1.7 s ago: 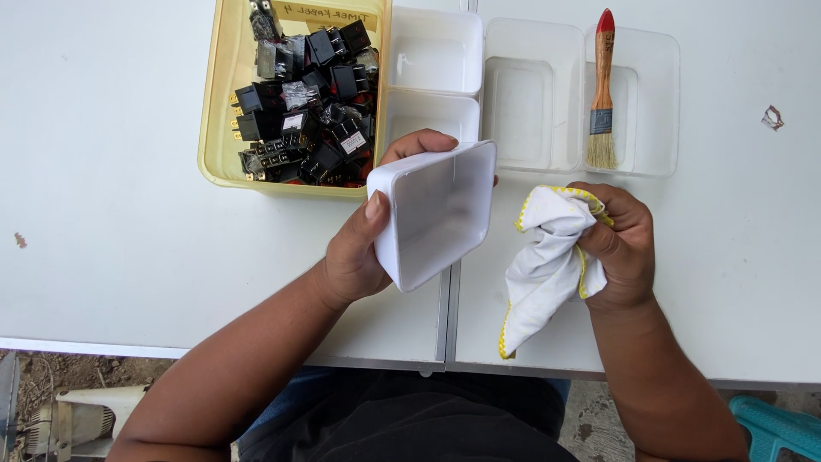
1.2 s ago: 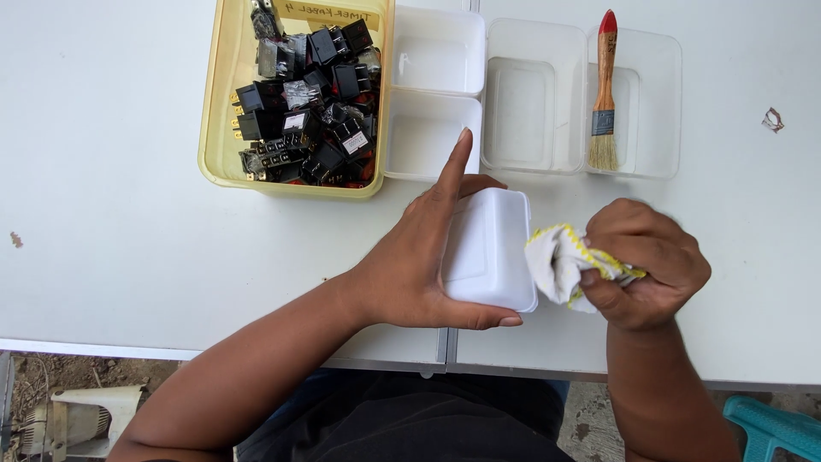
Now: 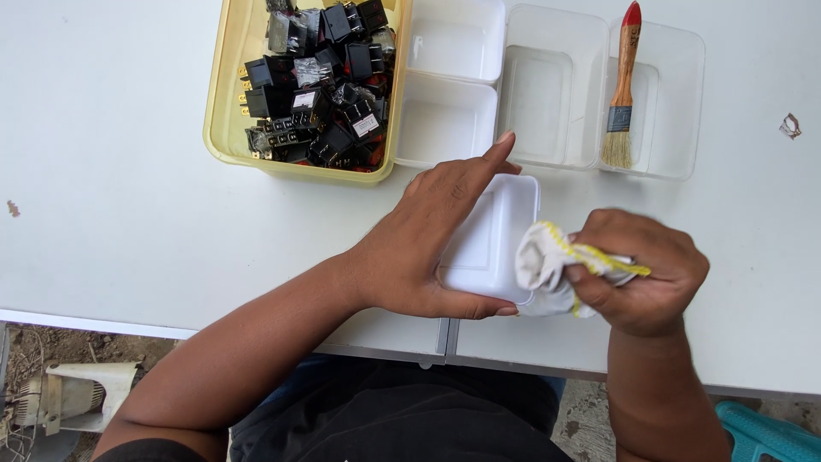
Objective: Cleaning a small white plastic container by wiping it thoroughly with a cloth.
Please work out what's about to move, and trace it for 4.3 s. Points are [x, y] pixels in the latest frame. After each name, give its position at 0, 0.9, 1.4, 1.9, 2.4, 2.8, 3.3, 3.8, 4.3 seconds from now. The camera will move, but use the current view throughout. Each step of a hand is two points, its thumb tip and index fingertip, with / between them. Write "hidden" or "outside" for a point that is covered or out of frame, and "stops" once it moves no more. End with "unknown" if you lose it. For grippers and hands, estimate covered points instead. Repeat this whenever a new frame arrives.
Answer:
small white plastic container: [494, 240] [595, 205] [512, 249] [493, 204] [499, 218] [503, 213] [520, 234] [511, 227] [499, 202]
white cloth with yellow trim: [562, 267] [693, 215] [599, 234] [588, 222] [591, 216] [583, 259] [610, 250] [641, 211] [520, 260]
left hand: [503, 315]/[505, 146] [502, 305]/[494, 149] [501, 318]/[515, 183] [497, 270]/[484, 146] [489, 271]/[493, 155] [483, 254]/[493, 161] [508, 318]/[498, 154] [491, 268]/[502, 206] [480, 244]/[493, 206]
right hand: [571, 273]/[577, 237] [668, 188]/[678, 179] [575, 245]/[592, 240] [611, 237]/[625, 215] [585, 213]/[599, 203] [594, 239]/[604, 220] [595, 259]/[587, 242] [631, 213]/[670, 153] [527, 269]/[540, 244]

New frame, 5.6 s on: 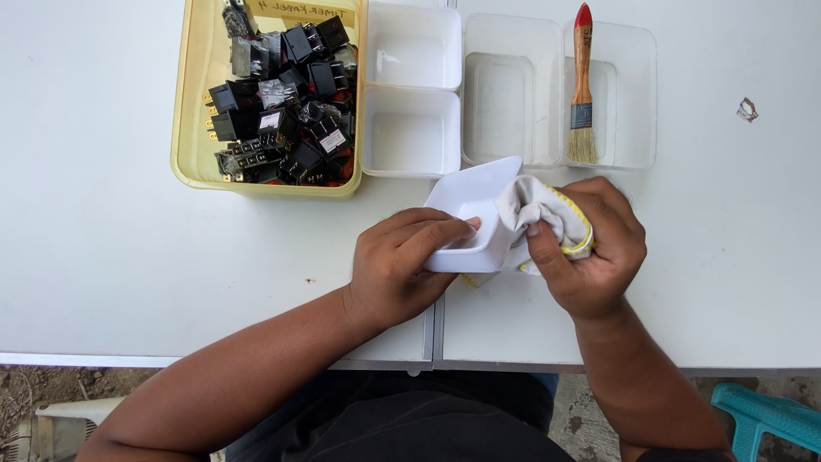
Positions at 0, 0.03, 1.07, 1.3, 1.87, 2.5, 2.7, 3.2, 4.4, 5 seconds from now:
white cloth with yellow trim: [541, 223] [533, 236] [516, 262] [530, 224] [531, 236] [540, 242] [507, 298] [514, 271] [508, 265] [523, 244]
right hand: [533, 226]/[542, 209] [525, 244]/[536, 224] [523, 261]/[526, 238] [536, 224]/[532, 206] [534, 234]/[538, 212] [551, 242]/[543, 215] [521, 286]/[510, 256] [527, 261]/[520, 236] [521, 253]/[511, 231] [533, 235]/[523, 212]

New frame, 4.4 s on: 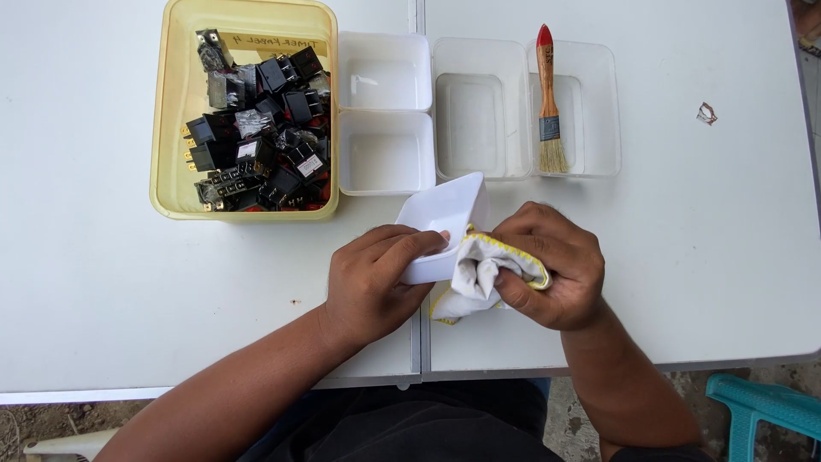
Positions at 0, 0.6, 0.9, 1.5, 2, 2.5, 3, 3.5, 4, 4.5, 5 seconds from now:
white cloth with yellow trim: [485, 273] [498, 252] [482, 278] [496, 246] [497, 246] [499, 261] [495, 276] [515, 236] [505, 246] [496, 260] [485, 293]
left hand: [431, 267]/[443, 236] [433, 268]/[445, 238] [426, 268]/[440, 236] [426, 269]/[439, 236] [426, 267]/[440, 236] [430, 267]/[446, 235] [440, 252]/[441, 238] [435, 254]/[447, 237] [432, 262]/[446, 234] stops
right hand: [496, 261]/[486, 240] [507, 243]/[496, 222] [491, 269]/[479, 242] [503, 237]/[492, 224] [506, 235]/[491, 220] [512, 249]/[496, 231] [504, 262]/[495, 238] [519, 223]/[521, 224] [519, 238]/[506, 219] [507, 246]/[492, 233] [500, 276]/[482, 257]

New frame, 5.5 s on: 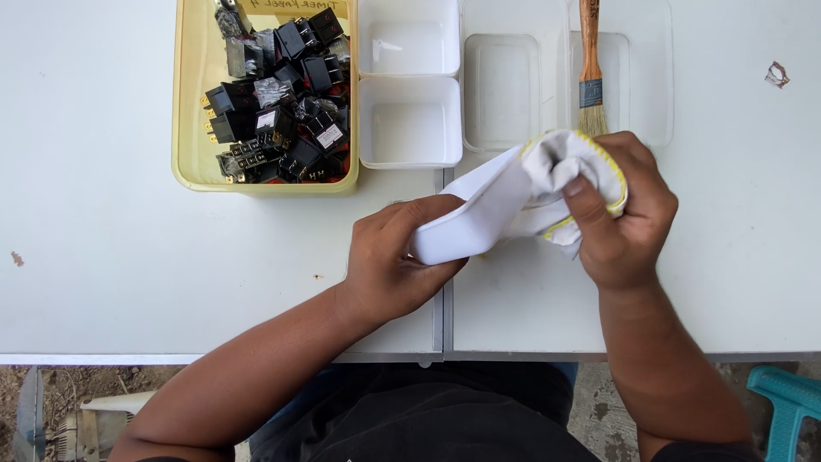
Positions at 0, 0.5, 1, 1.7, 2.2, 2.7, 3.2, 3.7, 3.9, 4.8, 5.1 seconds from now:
small white plastic container: [472, 208] [462, 202] [463, 208] [457, 202] [460, 205] [466, 217] [456, 191] [450, 185] [444, 176] [451, 171] [473, 173]
white cloth with yellow trim: [567, 182] [503, 249] [520, 217] [501, 244] [555, 201] [560, 194] [537, 186] [518, 184] [516, 194] [464, 278] [460, 282]
left hand: [462, 242]/[457, 213] [454, 247]/[461, 210] [452, 249]/[459, 214] [448, 245]/[454, 215] [451, 246]/[450, 216] [460, 260]/[453, 234] [467, 240]/[427, 174] [474, 239]/[429, 178] [453, 229]/[408, 170] [399, 215]/[425, 187] [438, 218]/[461, 203]
right hand: [569, 181]/[572, 181] [518, 232]/[510, 205] [530, 206]/[521, 188] [517, 237]/[506, 202] [569, 195]/[567, 166] [562, 168]/[572, 143] [544, 195]/[557, 170] [524, 189]/[525, 167] [519, 178]/[521, 156] [459, 256]/[449, 241] [462, 274]/[453, 255]

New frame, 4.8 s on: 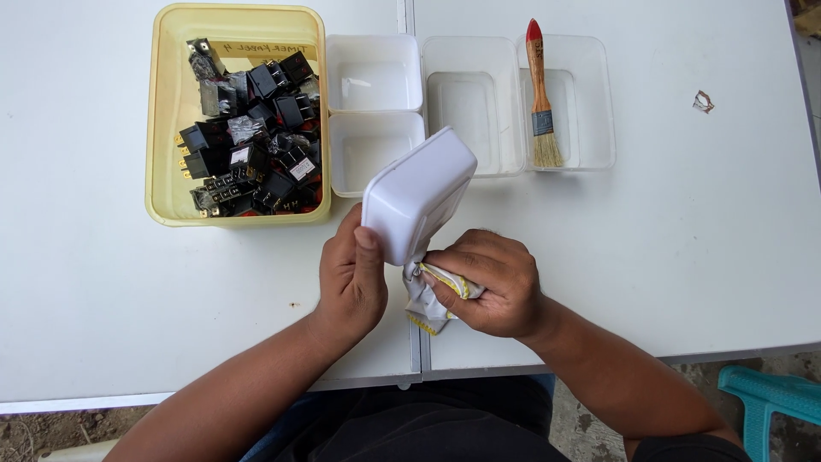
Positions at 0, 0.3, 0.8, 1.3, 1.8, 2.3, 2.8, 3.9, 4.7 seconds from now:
small white plastic container: [418, 195] [440, 196] [448, 205] [445, 212] [445, 205] [444, 219] [485, 257] [475, 234] [488, 232]
white cloth with yellow trim: [436, 295] [432, 299] [438, 296] [445, 303] [454, 306] [495, 254] [558, 232] [540, 226] [563, 250]
left hand: [371, 238]/[396, 211] [409, 239]/[430, 224] [398, 267]/[445, 229] [415, 320]/[448, 242] [425, 282]/[453, 266] [429, 309]/[454, 268] [434, 302]/[458, 306] [423, 272]/[453, 273] [429, 274]/[444, 270]
right hand: [431, 274]/[420, 260] [434, 292]/[424, 274] [434, 300]/[420, 283] [452, 309]/[441, 292] [460, 305]/[448, 293] [520, 271]/[527, 242] [577, 195]/[567, 199] [573, 200]/[561, 182] [549, 263]/[575, 208]

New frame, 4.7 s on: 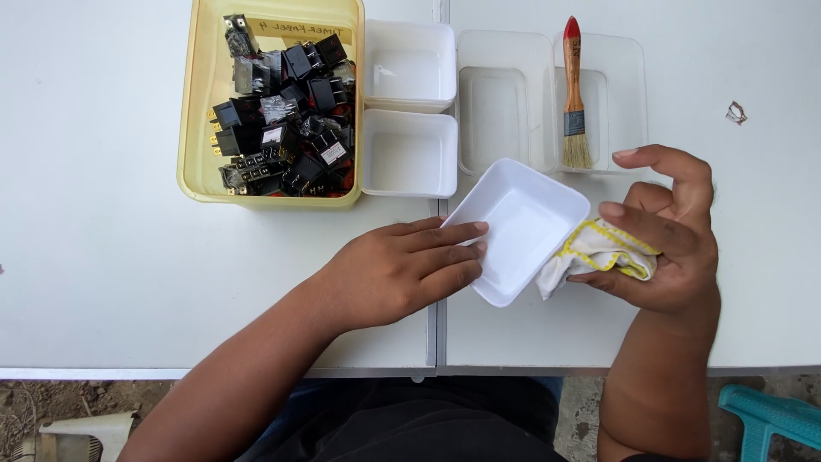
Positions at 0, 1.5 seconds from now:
small white plastic container: [516, 231] [411, 150]
white cloth with yellow trim: [595, 254] [468, 214]
left hand: [457, 270]/[472, 267] [476, 309]/[483, 303]
right hand: [577, 266]/[613, 211] [481, 213]/[483, 189]

